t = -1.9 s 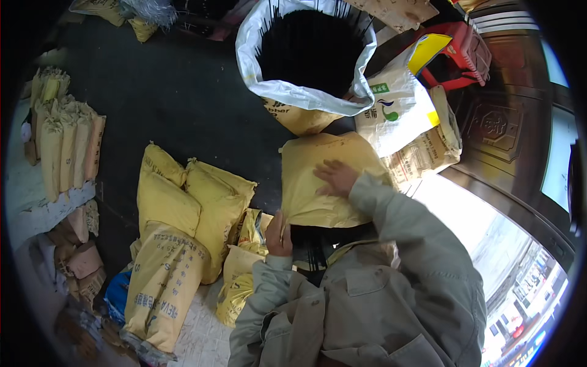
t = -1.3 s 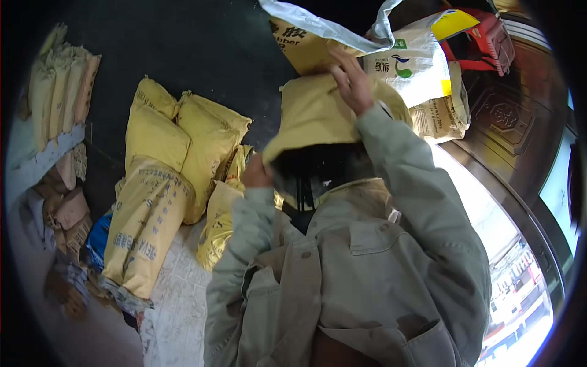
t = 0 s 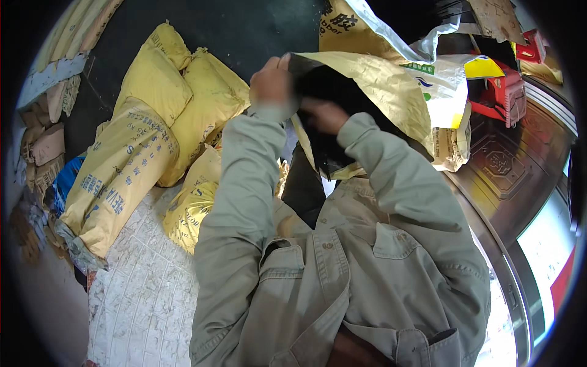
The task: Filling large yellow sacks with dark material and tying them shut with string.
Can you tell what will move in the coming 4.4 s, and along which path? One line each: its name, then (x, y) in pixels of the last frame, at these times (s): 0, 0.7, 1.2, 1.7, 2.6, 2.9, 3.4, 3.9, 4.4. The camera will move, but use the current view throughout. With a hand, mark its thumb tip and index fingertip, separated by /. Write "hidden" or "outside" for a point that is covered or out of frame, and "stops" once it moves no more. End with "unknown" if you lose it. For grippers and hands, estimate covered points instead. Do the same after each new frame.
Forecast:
yellow paper sack of black sticks: (360, 108) (359, 116) (365, 105) (366, 106) (368, 95) (369, 97) (379, 95) (358, 102) (366, 122)
left hand: (285, 63)/(281, 72) (300, 145)/(283, 153) (301, 127)/(291, 140) (300, 137)/(292, 145) (292, 119)/(285, 126) (327, 115)/(314, 122) (357, 36)/(359, 29) (352, 105)/(348, 101) (336, 107)/(336, 101)
right hand: (312, 114)/(303, 104) (346, 131)/(341, 120) (349, 116)/(346, 109) (328, 94)/(324, 79) (327, 143)/(322, 134) (451, 105)/(463, 99) (447, 88)/(454, 86) (395, 130)/(393, 129) (390, 114)/(400, 102)

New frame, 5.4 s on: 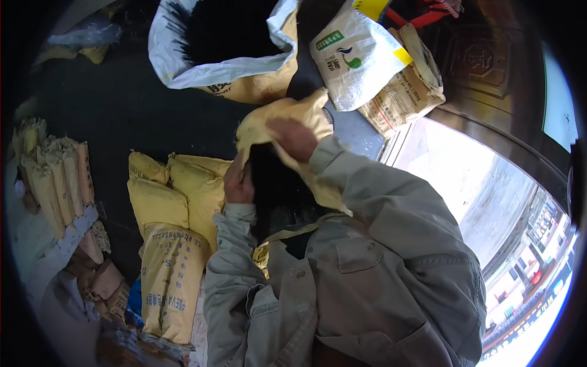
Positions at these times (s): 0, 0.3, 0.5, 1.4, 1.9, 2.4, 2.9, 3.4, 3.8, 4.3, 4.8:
yellow paper sack of black sticks: (289, 170) (284, 161) (282, 164) (287, 158) (289, 157) (279, 171) (275, 160) (279, 145) (294, 143) (300, 133) (304, 138)
left hand: (250, 169)/(247, 155) (243, 179)/(234, 163) (249, 181)/(229, 162) (246, 121)/(237, 101) (247, 191)/(242, 197) (240, 198)/(237, 202) (227, 187)/(226, 186) (239, 177)/(239, 177) (237, 182)/(237, 181) (229, 174)/(229, 173) (234, 181)/(233, 178)
right hand: (281, 134)/(278, 123) (274, 143)/(268, 127) (276, 132)/(273, 111) (321, 109)/(318, 100) (292, 104)/(291, 99) (284, 155)/(275, 149) (250, 145)/(244, 138) (262, 142)/(256, 137) (265, 156)/(261, 151) (262, 140)/(263, 138) (260, 133)/(262, 132)

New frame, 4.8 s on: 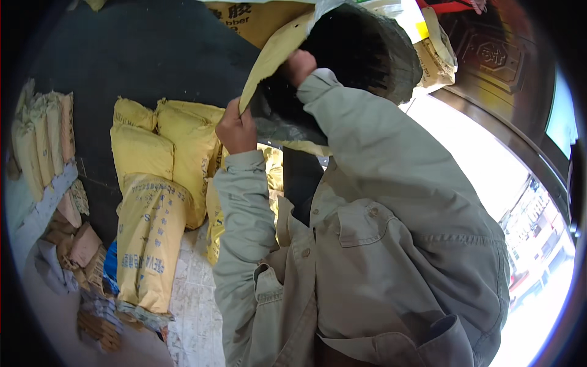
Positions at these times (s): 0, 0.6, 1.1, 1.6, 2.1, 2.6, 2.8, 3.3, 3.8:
yellow paper sack of black sticks: (330, 73) (348, 75) (304, 72) (305, 74) (313, 84) (306, 83) (302, 86) (303, 95) (310, 61)
left hand: (250, 100)/(249, 98) (272, 52)/(262, 53) (240, 73)/(238, 71) (213, 87)/(212, 79) (248, 98)/(239, 86) (253, 104)/(236, 97) (248, 113)/(238, 109) (252, 132)/(236, 128) (253, 110)/(241, 119)
right hand: (276, 67)/(277, 67) (420, 39)/(413, 36) (326, 30)/(335, 17) (351, 12)/(343, 9) (315, 37)/(321, 21) (317, 34)/(323, 20) (312, 37)/(321, 24) (312, 38)/(320, 31) (387, 76)/(385, 72)

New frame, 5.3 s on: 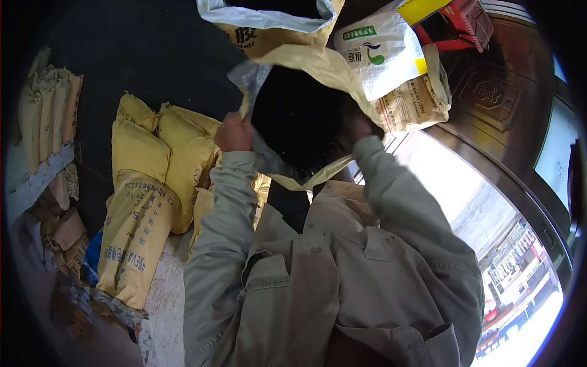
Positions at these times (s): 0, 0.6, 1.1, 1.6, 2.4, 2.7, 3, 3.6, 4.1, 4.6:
yellow paper sack of black sticks: (305, 112) (313, 116) (300, 96) (312, 91) (311, 96) (311, 100) (313, 96) (316, 94) (333, 92) (305, 136)
left hand: (243, 119)/(238, 127) (264, 143)/(253, 150) (235, 142)/(231, 148) (263, 132)/(255, 138) (273, 133)/(266, 137) (273, 141)/(267, 142) (276, 140)/(269, 141) (292, 106)/(253, 75) (318, 23)/(320, 10) (255, 111)/(257, 109)
right hand: (332, 134)/(332, 133) (338, 144)/(344, 127) (336, 126)/(337, 113) (302, 106)/(296, 92) (341, 115)/(341, 103) (342, 129)/(343, 125) (341, 116)/(345, 117) (352, 104)/(357, 100) (380, 110)/(390, 104) (350, 151)/(348, 146)

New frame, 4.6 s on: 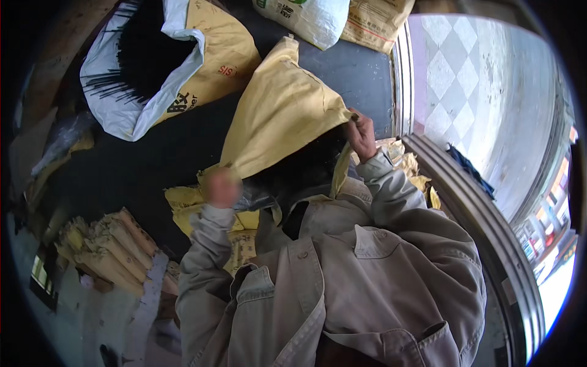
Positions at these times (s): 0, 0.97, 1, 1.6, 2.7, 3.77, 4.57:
yellow paper sack of black sticks: (289, 136) (263, 124) (264, 123) (262, 129) (248, 125) (254, 110) (283, 123)
left hand: (228, 158)/(231, 152) (220, 87)/(217, 99) (222, 85)/(218, 97) (225, 81)/(222, 92) (226, 163)/(196, 157) (254, 179)/(247, 185) (256, 202)/(250, 195)
right hand: (342, 111)/(337, 108) (326, 80)/(324, 78) (325, 82)/(323, 80) (342, 113)/(358, 99) (331, 130)/(340, 116) (340, 116)/(352, 106) (288, 152)/(281, 148)

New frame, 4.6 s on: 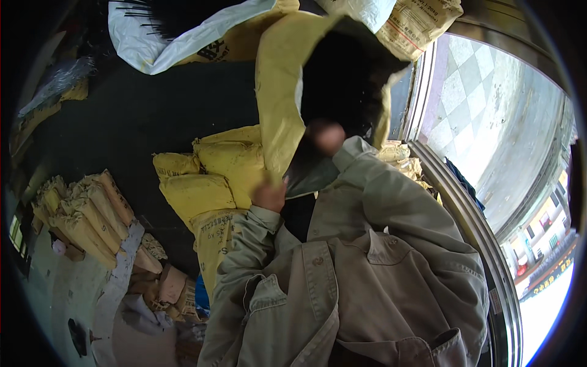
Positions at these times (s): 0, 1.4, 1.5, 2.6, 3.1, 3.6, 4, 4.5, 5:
yellow paper sack of black sticks: (326, 96) (304, 65) (295, 69) (329, 85) (330, 99) (331, 105) (328, 110) (332, 103) (314, 109)
left hand: (284, 175)/(275, 168) (218, 24)/(202, 17) (215, 5)/(202, 9) (260, 54)/(253, 60) (266, 59)/(260, 64) (273, 74)/(264, 75) (267, 79)/(260, 76) (269, 82)/(260, 75) (239, 77)/(231, 76)
right hand: (318, 129)/(311, 123) outside outside (332, 83)/(338, 61) (312, 105)/(310, 91) (333, 90)/(340, 69) (319, 104)/(320, 84) (324, 99)/(332, 83) (311, 92)/(317, 70)

